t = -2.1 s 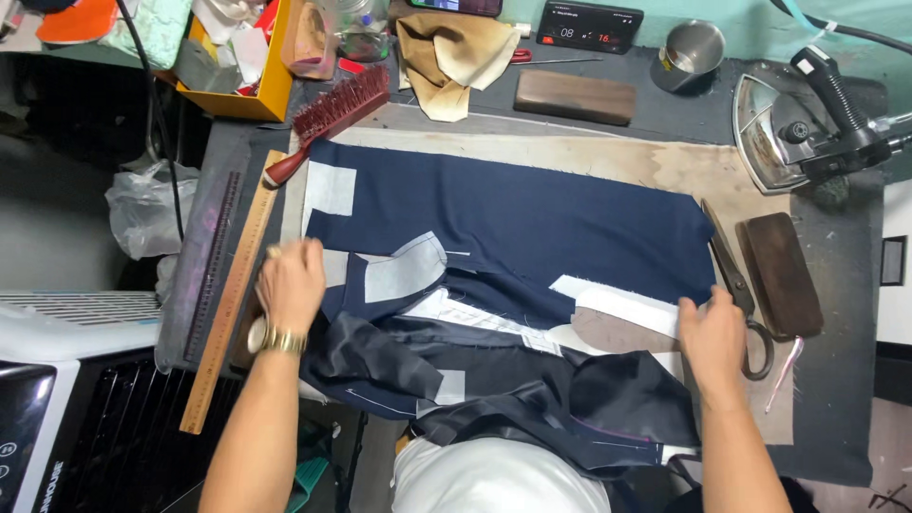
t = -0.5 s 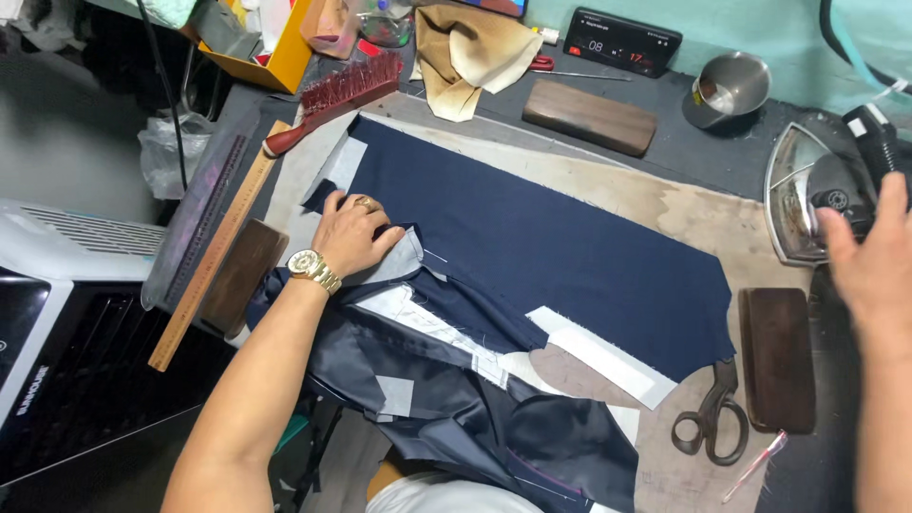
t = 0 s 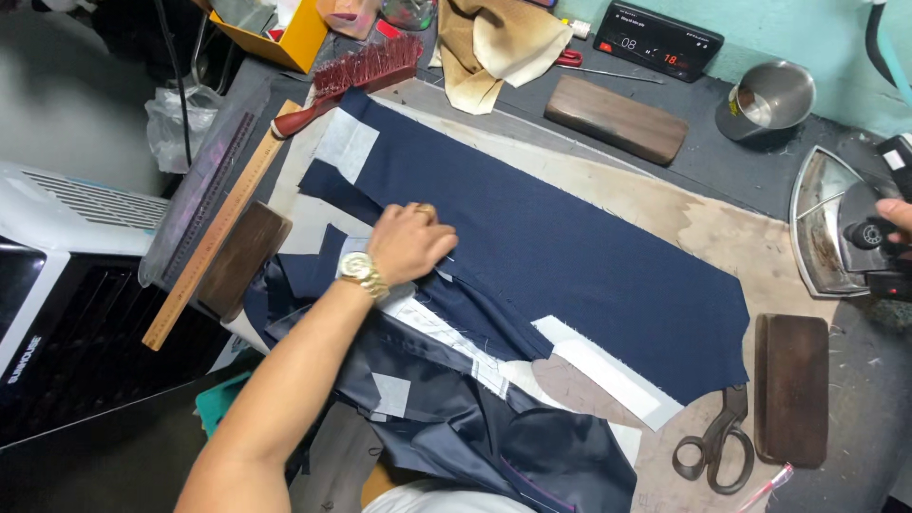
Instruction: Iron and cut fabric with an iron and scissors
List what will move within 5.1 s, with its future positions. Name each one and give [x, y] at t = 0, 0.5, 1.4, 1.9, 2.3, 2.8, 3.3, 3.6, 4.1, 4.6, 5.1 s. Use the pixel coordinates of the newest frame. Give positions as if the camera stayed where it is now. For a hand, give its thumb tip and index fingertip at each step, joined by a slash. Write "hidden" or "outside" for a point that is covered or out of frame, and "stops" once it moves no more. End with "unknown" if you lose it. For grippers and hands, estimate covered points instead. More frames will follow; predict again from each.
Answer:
steam iron: hidden hidden [434, 202] [404, 170] [525, 232] [432, 175] [537, 209] [757, 247] [840, 229] stops
navy jacket fabric: [482, 311] [484, 299] [485, 293] [480, 294] [477, 293] [475, 296] [478, 287] [487, 287] [487, 292] stops
left hand: [446, 230]/[445, 228] [380, 176]/[377, 149] [367, 227]/[375, 219] [348, 226]/[354, 215] [339, 222]/[350, 212] [336, 217]/[350, 210] [335, 183]/[339, 163] [316, 216]/[311, 194] [348, 214]/[331, 195] [354, 181]/[358, 178] [411, 174]/[413, 147]

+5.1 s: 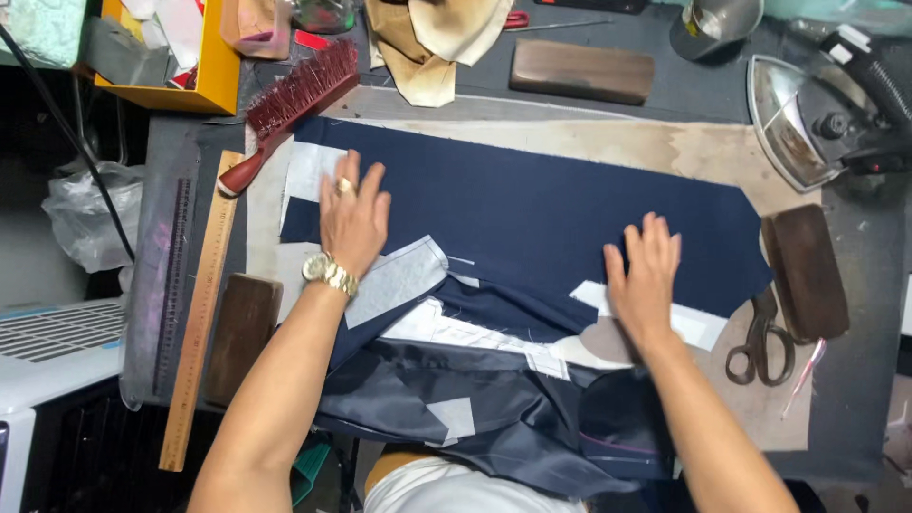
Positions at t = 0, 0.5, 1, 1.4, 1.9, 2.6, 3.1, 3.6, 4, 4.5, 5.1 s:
left hand: [387, 193]/[378, 163] [367, 285]/[361, 267] [356, 264]/[350, 264] [414, 360]/[412, 346] [345, 285]/[346, 283] [413, 256]/[422, 244] [347, 173]/[324, 140] [398, 156]/[395, 118] [408, 183]/[410, 151] [400, 200]/[388, 162] [465, 240]/[465, 200]
right hand: [605, 250]/[627, 230] [607, 333]/[609, 318] [484, 333]/[485, 322] [426, 343]/[440, 328] [440, 325]/[443, 307] [456, 306]/[455, 297] [444, 301]/[444, 283] [454, 279]/[454, 259] [544, 229]/[557, 204] [576, 276]/[595, 240] [508, 307]/[512, 276]

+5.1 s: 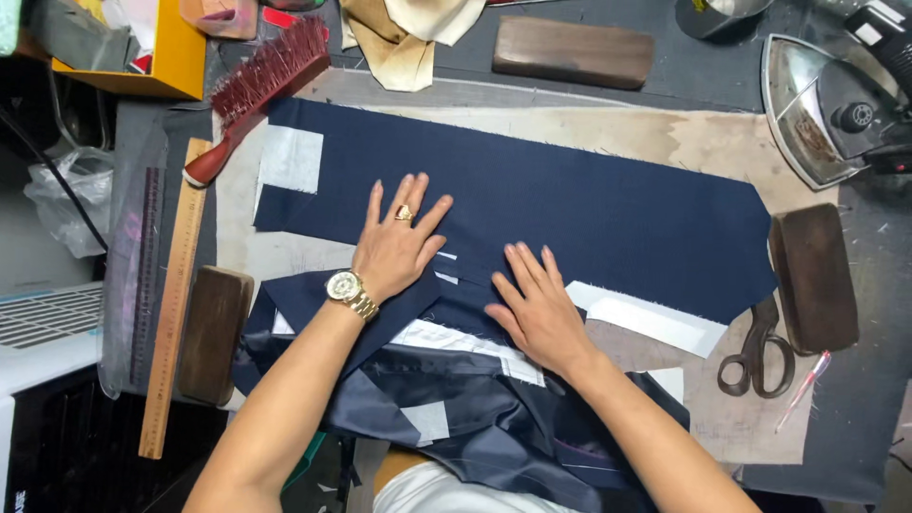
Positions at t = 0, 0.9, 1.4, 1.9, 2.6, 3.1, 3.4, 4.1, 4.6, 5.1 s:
steam iron: [838, 111] [838, 111] [826, 143] [814, 174] [501, 221] [482, 218] [389, 199] [561, 192] [588, 231] [391, 197]
navy jacket fabric: [492, 292] [487, 278] [477, 286] [472, 285] [470, 289] [467, 288] [463, 286] [481, 286] [480, 285] [470, 290]
left hand: [443, 236]/[444, 193] [397, 228]/[387, 219] [436, 259]/[428, 242] [412, 261]/[399, 241] [373, 259]/[369, 238] [364, 259]/[366, 244] [362, 260]/[362, 248] stops

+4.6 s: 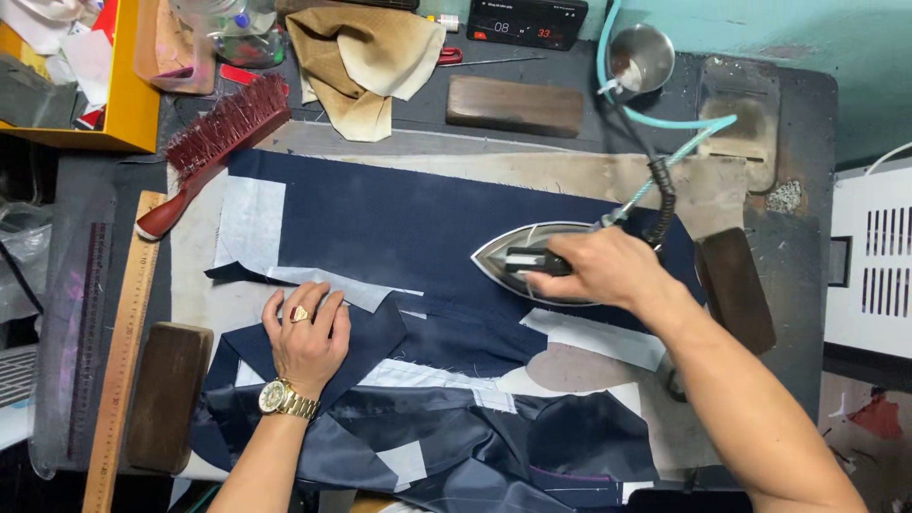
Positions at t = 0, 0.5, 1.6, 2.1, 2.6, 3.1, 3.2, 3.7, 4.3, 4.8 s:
steam iron: [544, 264] [359, 243] [558, 257] [784, 179] [757, 136] [777, 141] stops
navy jacket fabric: [449, 321] [439, 327] [453, 319] [453, 319] [453, 319] [448, 323] [435, 323] [438, 306] [439, 305] [449, 323]
dark rectangular pressing block: [168, 398] [168, 398] [166, 377] [477, 299] [499, 148] [499, 136] stops
dark rectangular pressing block: [735, 291] [735, 291] [735, 291] [735, 291] [735, 291] [735, 291] [735, 291] [735, 291] [776, 306] [782, 320]
large tailor's scissors: [699, 345] [699, 345] [699, 345] [699, 345] [699, 345] [699, 345] [704, 339] [726, 316] [738, 339] [738, 339]
left hand: [340, 304]/[341, 295] [335, 306]/[335, 297] [203, 391]/[150, 363] [470, 321]/[482, 279] [507, 176]/[530, 147] [332, 184]/[335, 168] [280, 190]/[281, 167] [230, 217]/[200, 215] [249, 227]/[222, 209] [685, 355]/[717, 341]
right hand: [528, 276]/[563, 267] [302, 248]/[332, 221] [546, 237]/[567, 234] [807, 122]/[838, 173] [779, 82]/[803, 86] [632, 321]/[638, 312] [703, 331]/[713, 321] [718, 348]/[734, 339] [763, 335]/[793, 328] [788, 358]/[820, 340]

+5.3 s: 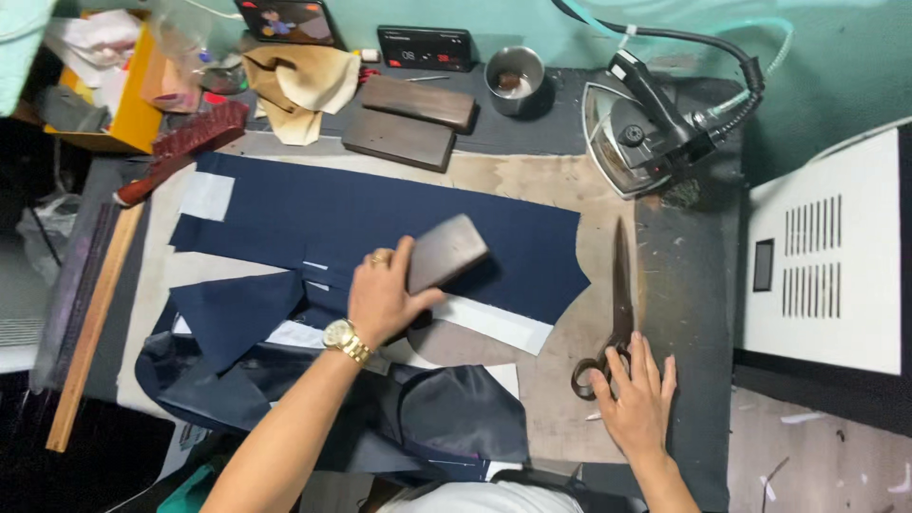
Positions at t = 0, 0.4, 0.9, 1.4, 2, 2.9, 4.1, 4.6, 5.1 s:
steam iron: [637, 137] [637, 137] [637, 137] [608, 162] [433, 276] [496, 218] [624, 178] [636, 156] [636, 156]
dark rectangular pressing block: [445, 255] [501, 270] [426, 205] [362, 202] [360, 202] [363, 201] [495, 307] [455, 215] [627, 283]
large tailor's scissors: [620, 331] [633, 335] [517, 293] stops
left hand: [449, 304]/[420, 246] [485, 295]/[469, 245] [418, 242]/[415, 197] [359, 230]/[354, 199] [352, 225]/[352, 199] [345, 225]/[349, 198] [479, 324]/[500, 287] [448, 244]/[446, 208] [336, 223]/[337, 200]
right hand: [591, 377]/[602, 350] [613, 387]/[628, 372] [666, 201]/[681, 181] [595, 101]/[605, 128] [399, 271]/[436, 266] [473, 178]/[511, 184] [606, 123]/[636, 151] [533, 173]/[548, 142] [591, 314]/[623, 301]

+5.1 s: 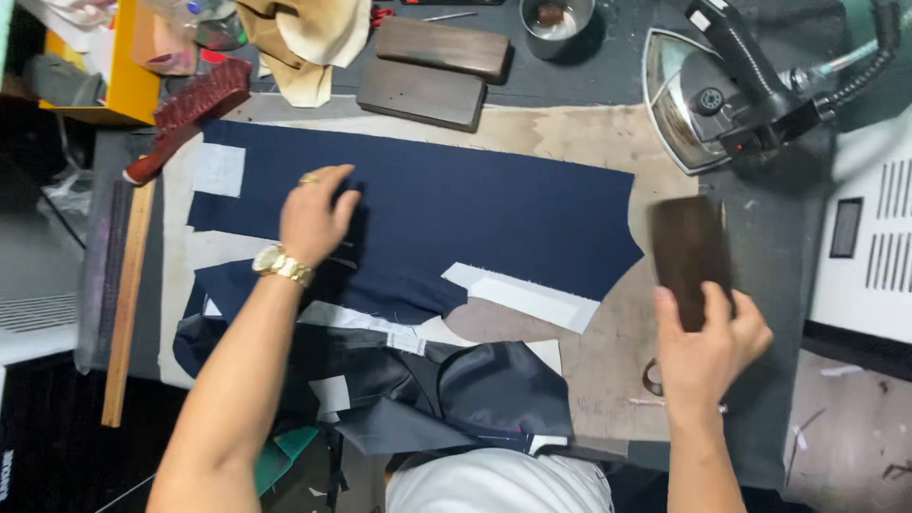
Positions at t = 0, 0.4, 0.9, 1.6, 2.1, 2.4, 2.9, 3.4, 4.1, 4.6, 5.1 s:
navy jacket fabric: [392, 278] [392, 278] [400, 282] [399, 284] [395, 272] [395, 270] [396, 268] [391, 263] [392, 265] [400, 265] [414, 279]
dark rectangular pressing block: [691, 261] [764, 276] [757, 278] stops
left hand: [360, 200]/[360, 174] [300, 180]/[298, 156] [297, 167]/[287, 139] [275, 168]/[265, 168] [363, 226]/[371, 211] [386, 211]/[382, 182] [396, 262]/[404, 241] [421, 299]/[418, 254] [400, 194]/[398, 163] [394, 176]/[400, 148] [256, 238]/[249, 236]
right hand: [647, 294]/[686, 281] [726, 289]/[772, 291] [569, 172]/[603, 137] [581, 164]/[588, 138] [474, 190]/[499, 166] [484, 186]/[509, 165] [488, 193]/[510, 173] [487, 194]/[501, 174] [466, 184]/[484, 160] [493, 177]/[521, 158] [419, 216]/[427, 192]

